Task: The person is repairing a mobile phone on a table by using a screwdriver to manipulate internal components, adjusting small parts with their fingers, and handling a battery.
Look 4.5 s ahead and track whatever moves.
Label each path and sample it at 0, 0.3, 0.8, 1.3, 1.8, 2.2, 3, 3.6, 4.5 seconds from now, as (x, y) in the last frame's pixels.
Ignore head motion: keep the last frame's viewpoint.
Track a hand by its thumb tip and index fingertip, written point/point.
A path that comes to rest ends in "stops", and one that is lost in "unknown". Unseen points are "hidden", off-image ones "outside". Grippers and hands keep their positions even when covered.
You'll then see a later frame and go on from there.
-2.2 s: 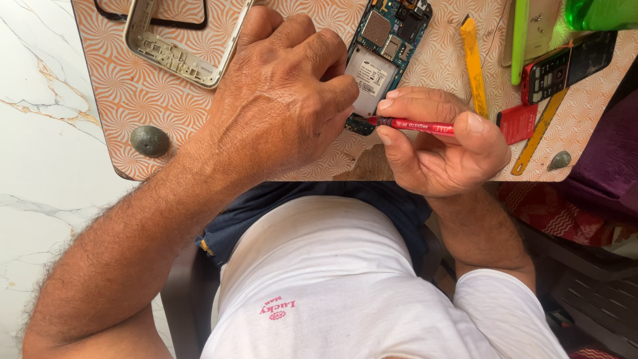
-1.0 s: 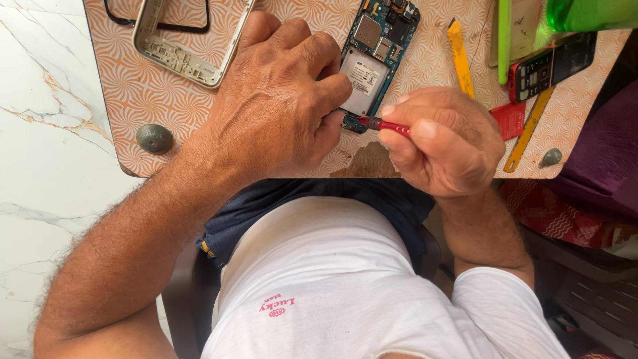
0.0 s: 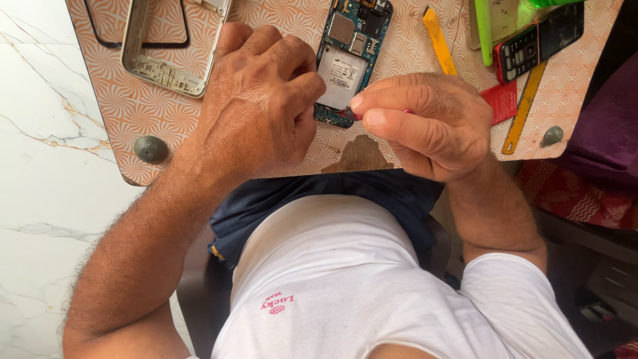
red precision screwdriver: (384, 114) (387, 115) (394, 116) (400, 118) hidden hidden hidden hidden hidden
left hand: (301, 111)/(309, 101) (308, 123)/(314, 96) (305, 123)/(315, 95) (316, 127)/(316, 95) (316, 127)/(317, 96) (313, 125)/(316, 96) stops
right hand: (368, 118)/(369, 114) (360, 150)/(365, 122) (362, 118)/(356, 115) (359, 122)/(358, 119) (352, 125)/(347, 122) (354, 133)/(353, 121) (357, 115)/(350, 114) (358, 125)/(354, 122) (353, 148)/(347, 139)

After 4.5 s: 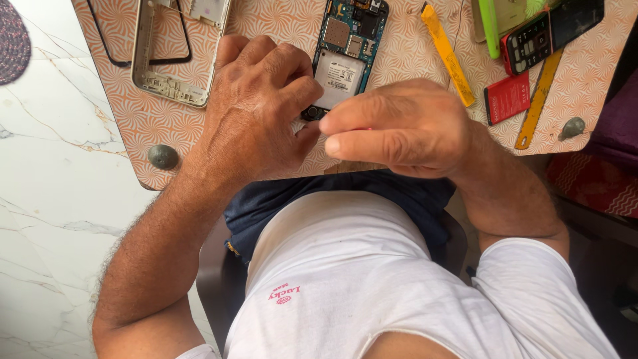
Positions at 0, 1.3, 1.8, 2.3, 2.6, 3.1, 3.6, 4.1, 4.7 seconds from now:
right hand: (342, 150)/(330, 143) (336, 134)/(334, 124) (343, 132)/(341, 128) (346, 129)/(349, 123) (352, 124)/(350, 113) (344, 136)/(353, 128) (339, 133)/(341, 130) (336, 131)/(335, 135) (396, 94)/(407, 66)

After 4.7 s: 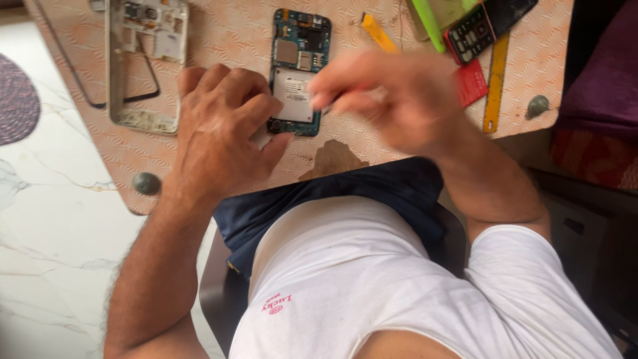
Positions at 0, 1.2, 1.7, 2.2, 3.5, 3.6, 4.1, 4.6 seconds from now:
red precision screwdriver: (361, 96) (416, 78) (427, 58) (414, 57) (411, 56) (412, 58) (411, 56) (414, 36)
left hand: (285, 139)/(276, 112) (292, 112)/(281, 99) (352, 121)/(338, 95) (339, 106)/(333, 105) (335, 90)/(322, 96) (333, 89)/(322, 97) (333, 90)/(320, 96) (330, 73)/(321, 77)
right hand: (336, 102)/(335, 77) (399, 87)/(417, 48) (454, 44)/outside (433, 44)/outside (413, 58)/outside (413, 61)/outside (411, 60)/outside (409, 36)/outside

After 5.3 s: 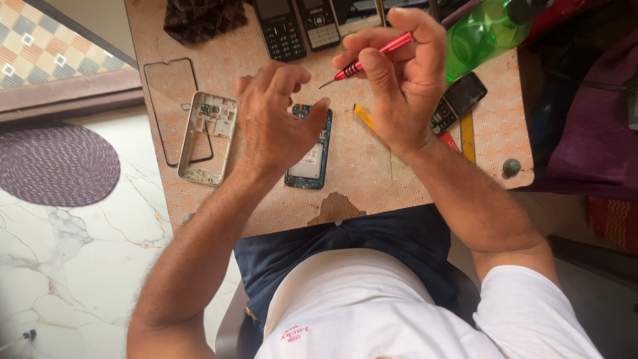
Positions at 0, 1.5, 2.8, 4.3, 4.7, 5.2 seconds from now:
red precision screwdriver: (367, 61) (367, 59) (368, 64) (371, 73) (370, 73) (372, 56)
left hand: (325, 104)/(307, 83) (295, 120)/(303, 107) (289, 122)/(294, 119) (288, 126)/(293, 121) (288, 126)/(291, 121) (330, 160)/(281, 116)
right hand: (368, 56)/(394, 13) (365, 63)/(381, 33) (363, 64)/(386, 42) (371, 75)/(387, 46) (371, 75)/(385, 44) (373, 53)/(389, 19)

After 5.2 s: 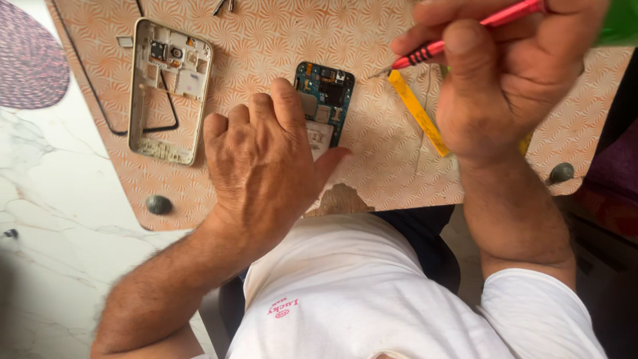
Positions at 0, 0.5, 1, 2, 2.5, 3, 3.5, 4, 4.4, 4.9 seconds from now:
red precision screwdriver: (459, 38) (453, 63) (466, 65) (431, 24) (411, 4) (407, 2) (394, 10) (312, 55) (303, 50) (303, 49)
opened smartphone with exposed blue circuit board: (321, 115) (319, 106) (330, 115) (298, 130) (288, 114) (288, 109) (295, 108) stops
left hand: (343, 156)/(277, 85) (331, 143)/(282, 104) (331, 126)/(295, 119) (279, 141)/(315, 92) (268, 120)/(303, 81) (272, 111)/(300, 80) (282, 115)/(306, 82) (286, 107)/(309, 85) (285, 104)/(307, 85) (281, 104)/(304, 85)
right hand: (462, 32)/outside (484, 44)/(454, 41) (512, 39)/(473, 36) outside outside outside outside (325, 76)/(347, 9) (317, 64)/outside (315, 60)/outside

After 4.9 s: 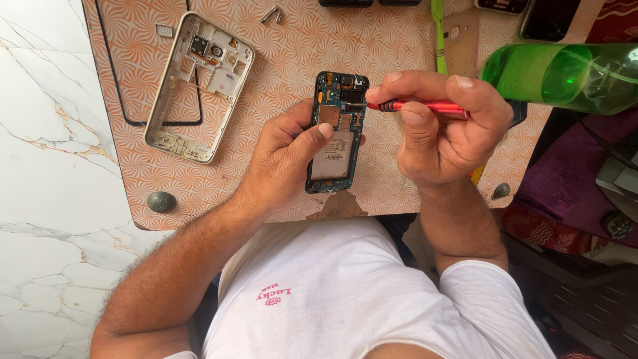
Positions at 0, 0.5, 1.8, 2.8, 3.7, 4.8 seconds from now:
red precision screwdriver: (409, 107) (404, 104) (395, 106) (394, 104) (402, 106) (405, 106)
left hand: (327, 131)/(346, 116) (327, 127)/(345, 115) (325, 122)/(345, 108) (325, 123)/(344, 110) (328, 119)/(345, 110) (325, 117)/(342, 106)
right hand: (410, 115)/(457, 80) (408, 111)/(451, 77) (389, 118)/(422, 86) (382, 123)/(420, 88) (403, 123)/(429, 96) (407, 120)/(427, 93)

